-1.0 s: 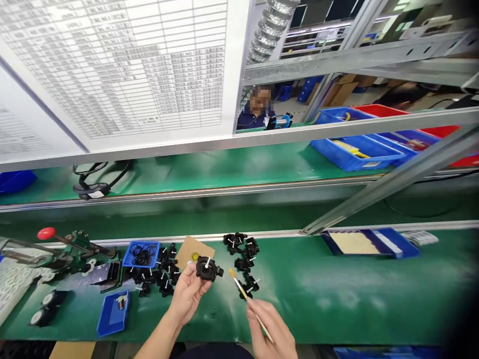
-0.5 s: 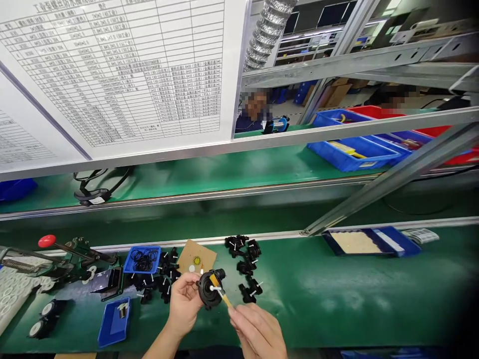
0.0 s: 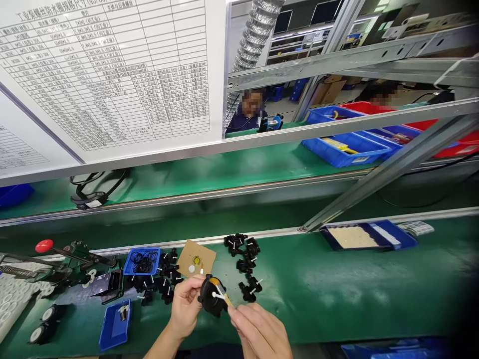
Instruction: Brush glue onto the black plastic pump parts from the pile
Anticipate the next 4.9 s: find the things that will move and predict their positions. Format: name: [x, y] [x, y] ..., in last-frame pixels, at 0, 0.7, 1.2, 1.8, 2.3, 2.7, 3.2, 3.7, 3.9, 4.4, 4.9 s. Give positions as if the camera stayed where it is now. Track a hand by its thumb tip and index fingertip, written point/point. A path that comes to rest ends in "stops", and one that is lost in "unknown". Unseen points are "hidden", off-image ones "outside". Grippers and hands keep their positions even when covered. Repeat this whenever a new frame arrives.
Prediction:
small wooden glue brush: [228, 301] [221, 309] [213, 308] [228, 290] [202, 272] [201, 273] [276, 297] [293, 320] [275, 300] [225, 297] [227, 299]
black plastic pump part: [213, 296] [203, 314] [204, 309] [200, 283] [178, 300] [183, 294] stops
black plastic pump part: [249, 294] [249, 294] [249, 294] [249, 294] [249, 294] [249, 294] [249, 294] [236, 284] [230, 279] [200, 284] [210, 288]
left hand: [205, 295]/[208, 292] [211, 295]/[203, 300] [212, 290]/[203, 299] [192, 276]/[194, 283] [176, 299]/[173, 307] [176, 303]/[173, 314] [248, 313]/[241, 300] unknown
right hand: [242, 318]/[231, 312] [233, 323]/[224, 319] [219, 316]/[218, 316] [235, 298]/[227, 294] [199, 273]/[198, 272] [194, 271]/[194, 269] [278, 307]/[276, 298] [295, 330]/[291, 319] [279, 314]/[273, 300] [242, 322]/[230, 312] [239, 319]/[227, 308]

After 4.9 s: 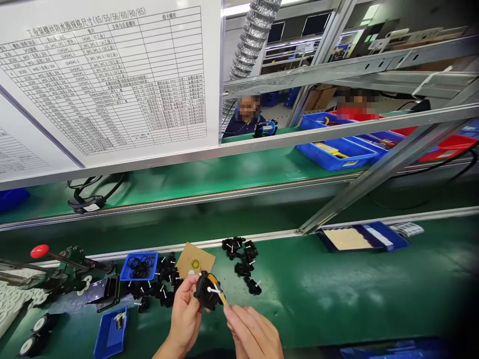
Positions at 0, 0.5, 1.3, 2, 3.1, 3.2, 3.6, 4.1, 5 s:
small wooden glue brush: [225, 302] [226, 314] [216, 314] [220, 302] [198, 277] [208, 281] [259, 302] [274, 314] [221, 309]
black plastic pump part: [208, 290] [206, 309] [206, 315] [204, 295] [186, 303] [186, 303] [186, 303] [186, 303] hidden
black plastic pump part: [242, 269] [242, 269] [242, 269] [242, 269] [242, 269] [242, 269] [242, 269] [230, 275] [201, 304]
left hand: [201, 290]/[204, 281] [203, 293]/[212, 294] [216, 311]/[203, 322] [202, 278]/[201, 299] [183, 310]/[179, 319] [190, 313]/[186, 326] [239, 284]/[235, 279] [228, 274]/[225, 274] [199, 298]/[202, 290]
right hand: [237, 322]/[225, 311] [240, 327]/[228, 324] [224, 317]/[218, 327] [227, 315]/[216, 307] [190, 275]/[192, 274] unknown

